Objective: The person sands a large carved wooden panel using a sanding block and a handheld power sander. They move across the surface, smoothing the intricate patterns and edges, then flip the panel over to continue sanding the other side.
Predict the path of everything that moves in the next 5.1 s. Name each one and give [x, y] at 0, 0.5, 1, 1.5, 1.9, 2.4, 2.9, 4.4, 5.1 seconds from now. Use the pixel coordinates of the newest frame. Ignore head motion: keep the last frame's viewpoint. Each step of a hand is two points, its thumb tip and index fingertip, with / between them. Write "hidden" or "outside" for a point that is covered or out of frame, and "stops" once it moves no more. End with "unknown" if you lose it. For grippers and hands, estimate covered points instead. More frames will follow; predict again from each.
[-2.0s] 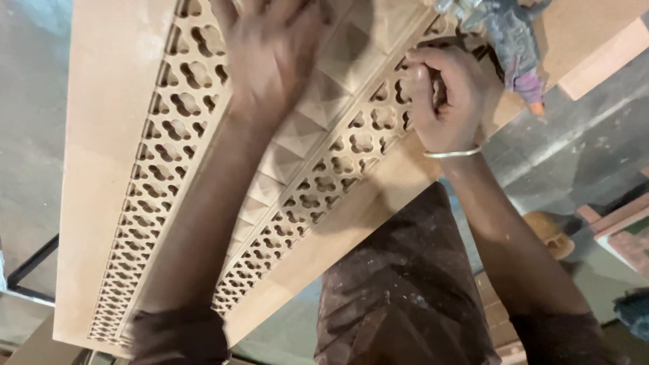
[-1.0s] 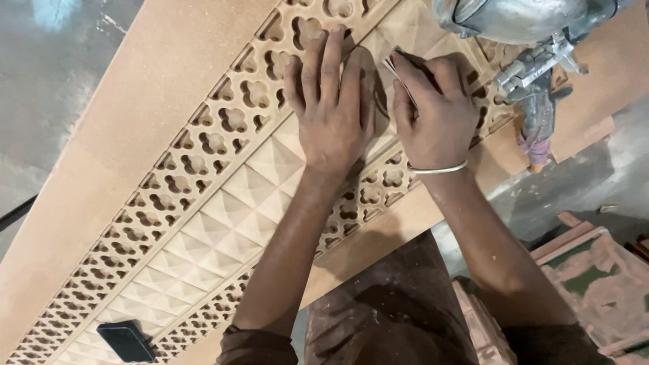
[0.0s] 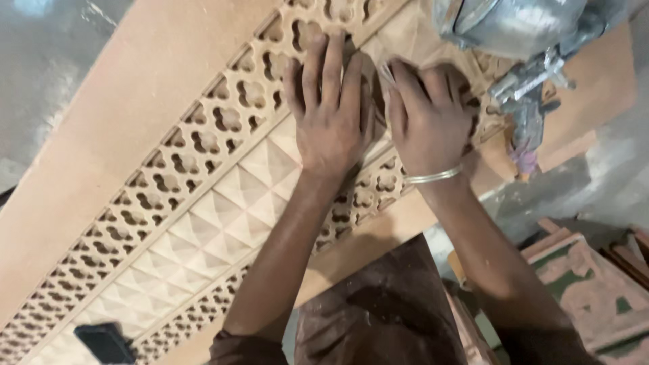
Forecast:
folded piece of grey sandpaper: [388, 74] [393, 74] [440, 62] [415, 71] [428, 67] [425, 39] [444, 99] hidden hidden
left hand: [365, 79]/[352, 43] [366, 82]/[356, 46] [364, 93]/[360, 57] [362, 91]/[357, 55] [360, 101]/[356, 59] [365, 97]/[360, 58] [364, 103]/[357, 62] [461, 107]/[467, 86] [453, 116]/[454, 101]
right hand: [388, 70]/[386, 38] [397, 83]/[395, 54] [448, 106]/[446, 72] [443, 72]/[449, 53] [447, 91]/[431, 67] [446, 70]/[440, 39] [449, 119]/[441, 107] [499, 151]/[487, 140] [498, 153]/[479, 147]

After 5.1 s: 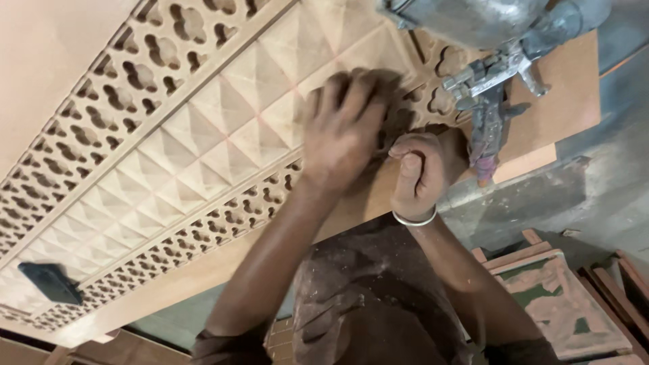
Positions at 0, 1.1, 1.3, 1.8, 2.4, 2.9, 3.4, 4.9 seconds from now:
folded piece of grey sandpaper: hidden outside [268, 47] [148, 159] [165, 195] [169, 177] hidden hidden
left hand: [378, 110]/[378, 94] [272, 97]/[241, 48] [279, 116]/[254, 63] [171, 193]/[135, 167] [159, 194]/[121, 171] [164, 195]/[129, 171] [191, 225]/[173, 207] [179, 223]/[158, 210]
right hand: [410, 158]/[401, 148] [333, 12]/outside [282, 12]/outside [153, 162]/[125, 143] [133, 163]/[137, 163] [159, 176]/[166, 177] [214, 187]/[208, 186] [180, 208]/[163, 210]

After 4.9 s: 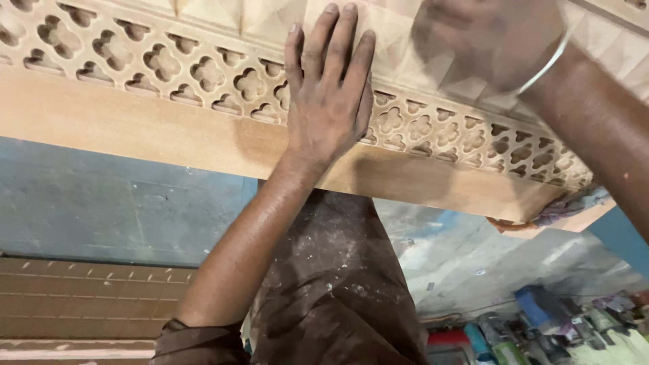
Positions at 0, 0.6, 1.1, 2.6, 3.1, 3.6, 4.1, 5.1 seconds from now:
folded piece of grey sandpaper: hidden [400, 106] [411, 31] [322, 67] [349, 65] outside outside [374, 15]
left hand: [359, 72]/[365, 31] [368, 18]/outside [370, 7]/outside [317, 63]/[331, 45] [331, 44]/[332, 39] outside outside [303, 5]/outside
right hand: [423, 65]/[400, 44] [436, 7]/[442, 13] outside [345, 98]/[351, 86] [326, 77]/[353, 47] outside outside [381, 13]/[384, 2]

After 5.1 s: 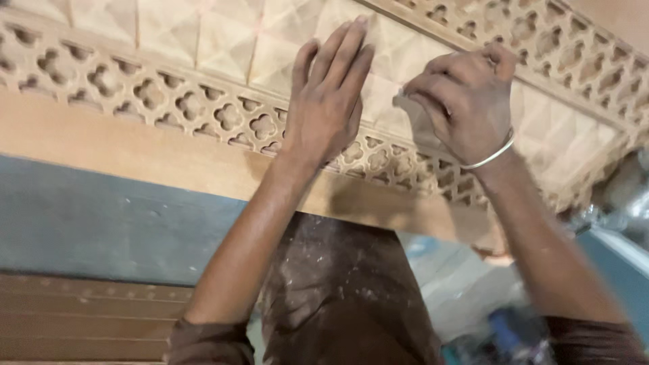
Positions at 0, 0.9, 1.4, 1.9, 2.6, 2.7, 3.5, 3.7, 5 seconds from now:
folded piece of grey sandpaper: [404, 99] hidden hidden hidden [384, 78] [380, 74] [355, 77] [334, 67] hidden
left hand: [351, 88]/[366, 46] [316, 110]/[312, 84] [296, 107]/[288, 97] [300, 109]/[289, 76] [328, 94]/[309, 52] [325, 90]/[309, 46] [305, 79]/[314, 30] [288, 50]/outside [236, 48]/[251, 3]
right hand: [410, 99]/[412, 92] [388, 110]/[387, 108] [354, 113]/[354, 109] [373, 82]/[372, 77] [376, 85]/[381, 79] [373, 67]/[379, 70] [380, 15]/[386, 34] [356, 5]/[363, 24] [314, 77]/[315, 66]

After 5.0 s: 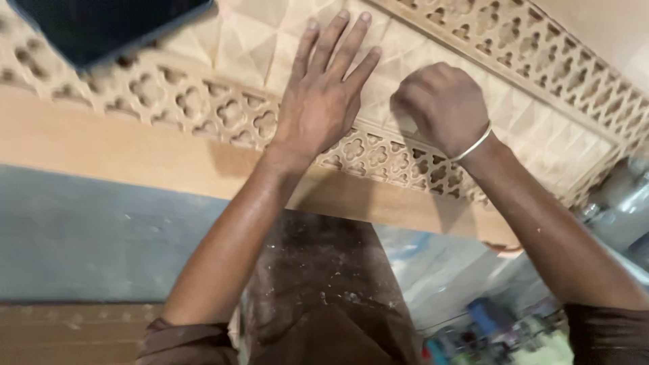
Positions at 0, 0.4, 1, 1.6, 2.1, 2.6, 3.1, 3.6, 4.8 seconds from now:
folded piece of grey sandpaper: hidden hidden hidden hidden [382, 76] [393, 60] [366, 104] [361, 129] [353, 89]
left hand: [349, 86]/[372, 52] [322, 110]/[321, 77] [324, 106]/[323, 85] [325, 110]/[324, 72] unknown
right hand: [407, 109]/[409, 101] [384, 125]/[381, 117] [388, 124]/[384, 124] [374, 101]/[366, 103] [362, 111]/[352, 108] [400, 73]/[397, 62] [362, 95]/[373, 89] [361, 99]/[381, 95] [366, 90]/[371, 78]

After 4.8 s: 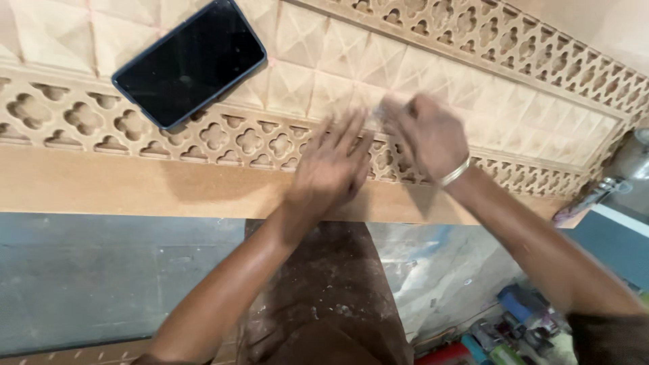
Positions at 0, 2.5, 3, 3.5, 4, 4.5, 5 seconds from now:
folded piece of grey sandpaper: [380, 112] [361, 112] [313, 84] [318, 114] [335, 39] [335, 36] [324, 56]
black smartphone in blue case: [190, 64] [348, 38] hidden hidden hidden hidden hidden
left hand: [367, 158]/[371, 127] [329, 107]/[283, 70] outside outside outside/[295, 359] [290, 69]/[270, 8] [272, 29]/outside
right hand: [392, 111]/[394, 100] [369, 128]/[358, 113] [314, 115]/[316, 107] [319, 116]/[337, 105] [332, 68]/[338, 61] [325, 84]/[332, 72] [317, 61]/[331, 39]

